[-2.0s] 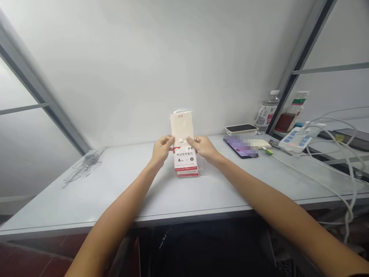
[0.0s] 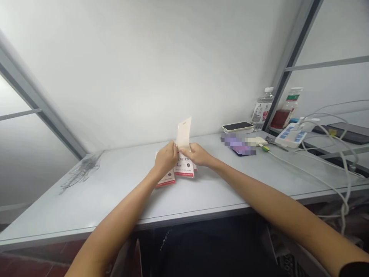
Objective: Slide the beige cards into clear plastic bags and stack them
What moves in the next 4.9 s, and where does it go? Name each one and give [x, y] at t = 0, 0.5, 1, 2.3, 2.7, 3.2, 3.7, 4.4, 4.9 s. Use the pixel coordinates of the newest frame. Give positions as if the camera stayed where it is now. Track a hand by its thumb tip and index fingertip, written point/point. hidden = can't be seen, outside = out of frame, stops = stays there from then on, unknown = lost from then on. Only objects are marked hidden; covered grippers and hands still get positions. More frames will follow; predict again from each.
beige card with red-edged label: [184, 148] [181, 149] [185, 143] hidden [163, 172] stops
beige card with red-edged label: [186, 156] [186, 156] [186, 156] [186, 156] [186, 156] [183, 141] [180, 141] [183, 142] [184, 144]
clear plastic bag: [184, 148] [183, 148] [184, 141] [210, 154] [212, 158] [212, 158] hidden hidden hidden
clear plastic bag: hidden hidden hidden [186, 156] [186, 156] [183, 141] [181, 140] [183, 141] [184, 142]
left hand: [175, 146]/[175, 151] [171, 144]/[171, 152] [166, 141]/[168, 145] unknown
right hand: [180, 150]/[186, 156] [179, 152]/[181, 156] [181, 144]/[181, 141] [206, 148]/[211, 150] [203, 144]/[208, 143] [189, 141]/[195, 142] [181, 148]/[182, 151] [181, 147]/[178, 148] [179, 143]/[177, 148]

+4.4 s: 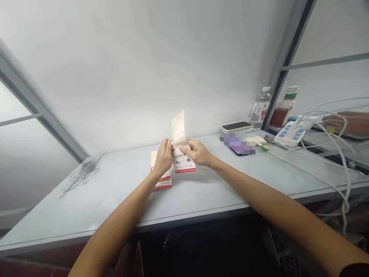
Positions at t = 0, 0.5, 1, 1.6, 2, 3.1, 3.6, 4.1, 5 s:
beige card with red-edged label: [182, 143] [183, 145] [183, 149] [183, 150] [181, 144] [185, 142] [184, 142] [173, 143] [161, 162]
clear plastic bag: [182, 142] [183, 143] [184, 147] [184, 148] [182, 142] [186, 141] [185, 141] [190, 139] [212, 153]
left hand: [171, 142]/[171, 149] [173, 145]/[173, 148] [174, 144]/[171, 152] [174, 143]/[171, 153] [166, 138]/[167, 148] [162, 138]/[163, 136] [171, 142]/[173, 143] [163, 137]/[164, 143] [155, 155]/[152, 158]
right hand: [180, 148]/[178, 150] [178, 144]/[176, 149] [178, 151]/[181, 158] [178, 150]/[178, 157] [178, 147]/[177, 153] [182, 141]/[184, 136] [182, 142]/[182, 136] [189, 133]/[189, 137] [208, 139]/[213, 140]

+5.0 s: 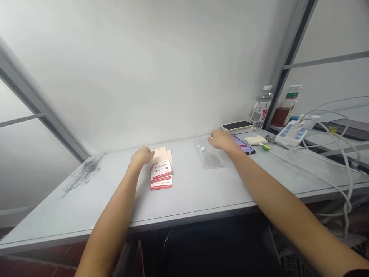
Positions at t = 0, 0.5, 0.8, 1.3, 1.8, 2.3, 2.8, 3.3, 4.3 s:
beige card with red-edged label: [160, 162] [160, 165] [160, 165] [160, 162] [160, 155] [169, 143] [171, 149] [171, 146] [165, 139]
clear plastic bag: [211, 153] [209, 156] [209, 156] [212, 156] [213, 156] [210, 152] [200, 131] [194, 137] [185, 141]
left hand: [155, 155]/[151, 158] [180, 149]/[175, 160] [175, 148]/[168, 159] [165, 162]/[153, 166] [162, 156]/[156, 158] [166, 146]/[167, 140] [170, 142]/[170, 144] [168, 141]/[169, 144] [163, 137]/[162, 136]
right hand: [208, 139]/[213, 140] [178, 165]/[182, 170] [183, 150]/[186, 155] [204, 149]/[215, 148] [204, 154]/[213, 149] [206, 151]/[213, 142] [199, 135]/[201, 133] [188, 139]/[189, 125] [182, 144]/[179, 135]

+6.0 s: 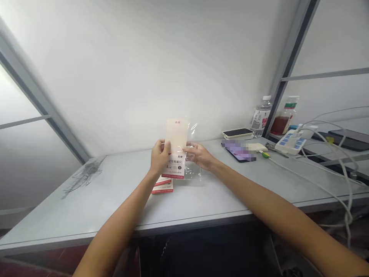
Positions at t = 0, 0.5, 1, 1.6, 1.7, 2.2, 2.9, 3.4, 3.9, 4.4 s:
beige card with red-edged label: [163, 181] [163, 181] [163, 181] [163, 181] [163, 181] [163, 181] [163, 181] [162, 169] [157, 169] [156, 168]
beige card with red-edged label: [175, 148] [175, 147] [185, 150] [187, 147] [186, 148] [187, 148] [184, 150] [188, 162] [190, 169] [190, 169]
clear plastic bag: [191, 152] [186, 151] [187, 149] [188, 146] [187, 148] [187, 148] [184, 150] [188, 162] [190, 168] [190, 168]
left hand: [171, 142]/[171, 144] [171, 142]/[170, 140] [176, 146]/[171, 151] [174, 142]/[178, 148] [178, 145]/[181, 149] [178, 147]/[180, 153] [180, 149]/[180, 154] [168, 168]/[156, 168] [161, 172]/[152, 169] [164, 170]/[154, 167]
right hand: [183, 149]/[183, 146] [181, 151]/[180, 151] [185, 147]/[183, 146] [187, 143]/[184, 143] [186, 144]/[183, 144] [185, 146]/[183, 146] [182, 149]/[182, 150] [188, 160]/[191, 162] [203, 153]/[210, 153] [209, 157]/[216, 156]

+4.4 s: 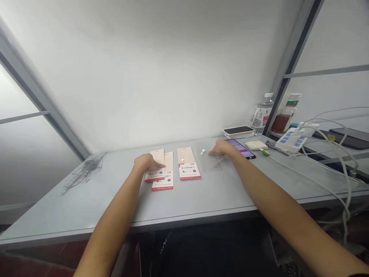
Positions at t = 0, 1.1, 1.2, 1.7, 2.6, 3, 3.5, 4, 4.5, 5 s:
beige card with red-edged label: [156, 165] [177, 148] [175, 146] [174, 145] [174, 145] [172, 144] [183, 139] [187, 142] stops
clear plastic bag: [212, 159] [194, 145] [195, 143] [198, 139] [191, 144] [190, 143] [194, 137] [189, 142] [189, 140] [191, 139]
left hand: [164, 167]/[154, 164] [172, 144]/[172, 146] [172, 142]/[172, 144] [171, 141]/[168, 137] [169, 140]/[164, 133] [168, 139]/[161, 132] [176, 143]/[175, 148] [180, 148]/[178, 149] [181, 149]/[173, 153] [173, 138]/[177, 147]
right hand: [209, 155]/[216, 153] [191, 145]/[197, 144] [193, 143]/[199, 141] [199, 140]/[190, 132] [190, 146]/[182, 141] [185, 149]/[175, 147] [186, 142]/[184, 144] [184, 146]/[179, 145] [184, 146]/[182, 150] [184, 146]/[179, 147]

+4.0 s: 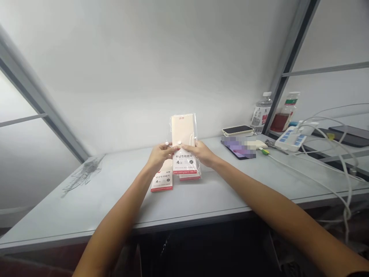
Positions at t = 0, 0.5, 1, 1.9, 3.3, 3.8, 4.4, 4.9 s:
beige card with red-edged label: [163, 175] [163, 175] [163, 175] [163, 175] [163, 172] [163, 161] [162, 147] [179, 149]
beige card with red-edged label: [184, 144] [185, 143] [187, 142] [182, 145] [188, 155] [189, 162] stops
clear plastic bag: hidden hidden hidden hidden hidden [212, 161] [204, 153] [192, 149]
clear plastic bag: [185, 144] hidden hidden [182, 142] [189, 155] [189, 161] stops
left hand: [179, 149]/[176, 150] [180, 150]/[171, 154] [171, 139]/[176, 148] [178, 144]/[176, 153] [172, 172]/[159, 173] unknown
right hand: [182, 146]/[178, 146] [182, 147]/[180, 151] [182, 147]/[178, 147] [180, 149]/[177, 150] [187, 155]/[190, 156] [200, 151]/[209, 152] [203, 141]/[207, 143] [194, 137]/[199, 141]

